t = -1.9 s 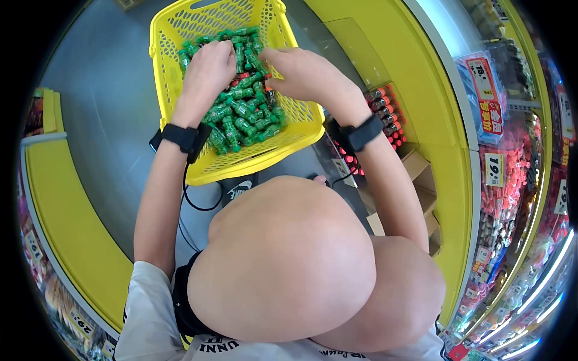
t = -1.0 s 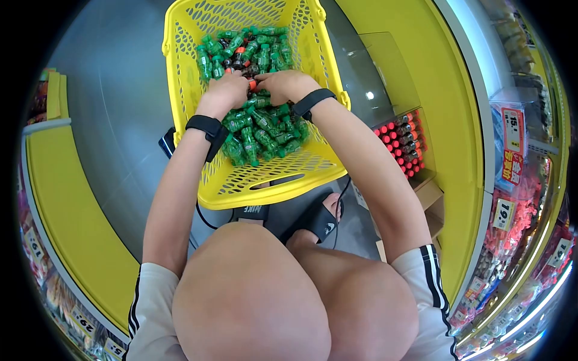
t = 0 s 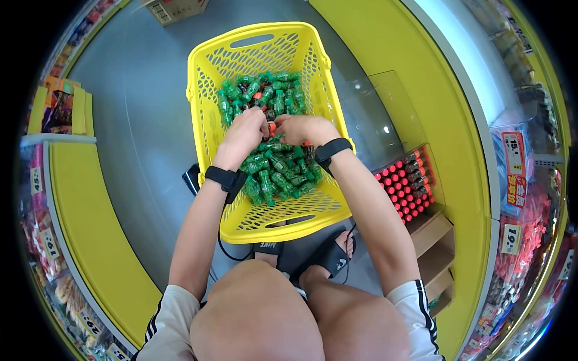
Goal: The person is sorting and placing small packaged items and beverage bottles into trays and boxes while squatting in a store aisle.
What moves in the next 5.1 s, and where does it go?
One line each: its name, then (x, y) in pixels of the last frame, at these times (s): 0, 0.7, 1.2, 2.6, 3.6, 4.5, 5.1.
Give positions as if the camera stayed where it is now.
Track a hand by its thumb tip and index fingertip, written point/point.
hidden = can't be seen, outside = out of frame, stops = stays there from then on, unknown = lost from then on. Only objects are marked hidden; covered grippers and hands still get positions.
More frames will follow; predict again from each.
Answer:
mini cola bottle with red cap: (274, 128) (307, 126) (384, 162) (422, 199) (421, 197) (422, 196) (427, 198)
left hand: (259, 130)/(263, 128) (296, 129)/(303, 122) (382, 174)/(388, 158) (415, 214)/(418, 209) (413, 209)/(419, 201) (410, 210)/(417, 200) (414, 216)/(422, 208)
right hand: (284, 140)/(276, 133) (330, 139)/(330, 134) (403, 180)/(402, 177) (426, 193)/(430, 197) (423, 196)/(430, 194) (425, 195)/(433, 194) (433, 196)/(438, 193)

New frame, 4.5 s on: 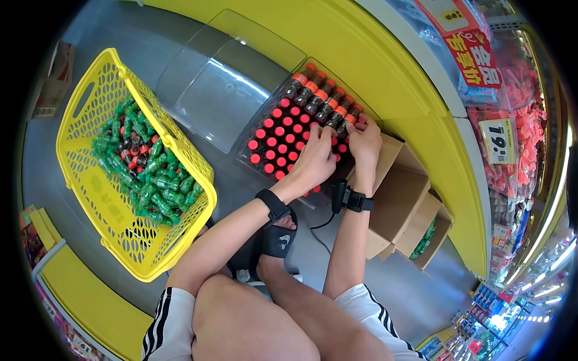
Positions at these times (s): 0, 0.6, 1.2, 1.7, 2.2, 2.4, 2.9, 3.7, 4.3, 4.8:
mini cola bottle with red cap: hidden hidden hidden hidden hidden hidden hidden (142, 144) (138, 161) (182, 158)
left hand: (328, 152)/(334, 135) (325, 163)/(332, 147) (180, 163)/(186, 138) (131, 167)/(131, 156) (141, 157)/(143, 150) (136, 158)/(139, 149) (139, 155)/(139, 148) (145, 149)/(142, 138) (146, 167)/(137, 159) (174, 168)/(168, 151)
right hand: (347, 122)/(360, 114) (349, 120)/(357, 113) (218, 156)/(217, 145) (141, 162)/(140, 147) (137, 154)/(138, 148) (142, 151)/(139, 145) (141, 148)/(142, 147) (143, 140)/(140, 132) (146, 165)/(141, 148) (212, 168)/(201, 144)

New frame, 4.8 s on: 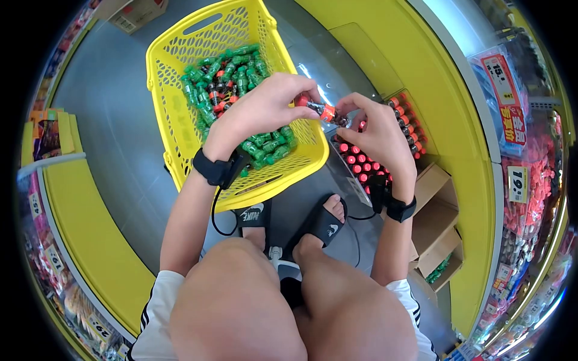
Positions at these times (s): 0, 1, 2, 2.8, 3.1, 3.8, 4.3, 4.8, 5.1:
mini cola bottle with red cap: (323, 111) (393, 150) (418, 157) (416, 156) (415, 156) (417, 157) (418, 157) (420, 152) (415, 157)
left hand: (316, 115)/(316, 101) (411, 145)/(411, 136) (425, 143)/(437, 143) (414, 146)/(432, 144) (414, 147)/(432, 145) (415, 151)/(431, 148) (415, 153)/(432, 149) (410, 157)/(422, 150) (402, 151)/(414, 140)
right hand: (343, 130)/(342, 109) (387, 159)/(395, 152) (420, 157)/(422, 162) (416, 160)/(423, 158) (415, 163)/(424, 157) (417, 162)/(426, 155) (417, 163)/(425, 158) (412, 162)/(412, 163) (407, 158)/(407, 154)

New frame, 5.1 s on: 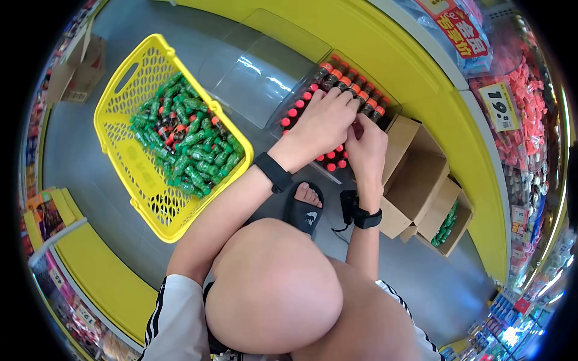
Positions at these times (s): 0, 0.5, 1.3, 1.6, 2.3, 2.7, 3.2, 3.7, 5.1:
mini cola bottle with red cap: hidden hidden hidden hidden (169, 125) (168, 125) (167, 126) (167, 123) (198, 132)
left hand: (342, 115)/(353, 99) (266, 96)/(275, 77) (176, 119)/(174, 107) (181, 135)/(170, 128) (183, 138)/(177, 134) (179, 141)/(178, 137) (185, 138)/(179, 133) (191, 136)/(186, 129) (188, 113)/(187, 118)
right hand: (352, 121)/(352, 116) (274, 126)/(279, 124) (194, 128)/(194, 123) (185, 129)/(192, 119) (173, 128)/(163, 125) (169, 127)/(160, 127) (164, 131)/(160, 124) (166, 129)/(163, 121) (206, 144)/(217, 126)

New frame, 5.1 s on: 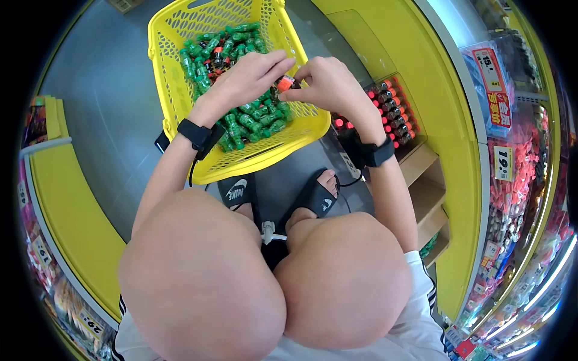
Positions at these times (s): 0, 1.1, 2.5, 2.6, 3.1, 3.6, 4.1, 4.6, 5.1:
mini cola bottle with red cap: (286, 84) (405, 133) (413, 141) stops
left hand: (292, 62)/(279, 67) (408, 121)/(413, 112) (400, 137)/(414, 130) (400, 136)/(414, 130) (395, 134)/(416, 130) stops
right hand: (290, 99)/(303, 88) (396, 133)/(405, 127) (408, 144)/(419, 137) (407, 144)/(419, 137) (407, 144)/(417, 137) (406, 142)/(417, 135) (409, 143)/(418, 135) (405, 143)/(417, 134) (403, 143)/(415, 135)

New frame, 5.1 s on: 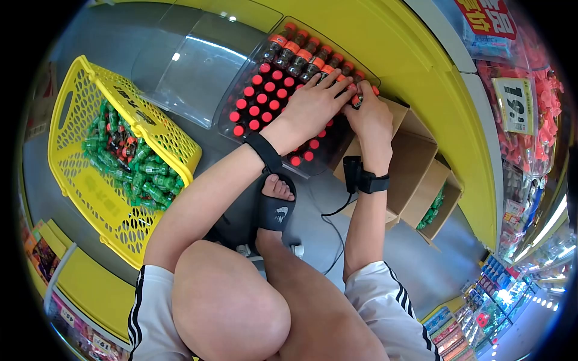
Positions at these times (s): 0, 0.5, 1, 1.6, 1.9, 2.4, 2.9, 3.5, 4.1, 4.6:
mini cola bottle with red cap: (359, 99) (361, 104) (357, 111) (290, 87) (258, 79) (252, 76) (250, 80) (247, 80) hidden hidden
left hand: (325, 102)/(353, 82) (322, 103)/(355, 82) (327, 111)/(353, 89) (277, 112)/(270, 97) (252, 110)/(249, 92) (250, 111)/(246, 93) (245, 121)/(245, 108) (254, 125)/(250, 115) (240, 127)/(238, 122) (139, 173)/(132, 168)
right hand: (344, 105)/(359, 86) (354, 104)/(362, 95) (358, 101)/(361, 103) (288, 74)/(295, 69) (257, 81)/(271, 64) (252, 81)/(268, 67) (256, 74)/(266, 68) (262, 76)/(268, 73) (252, 112)/(257, 107) (154, 188)/(151, 177)

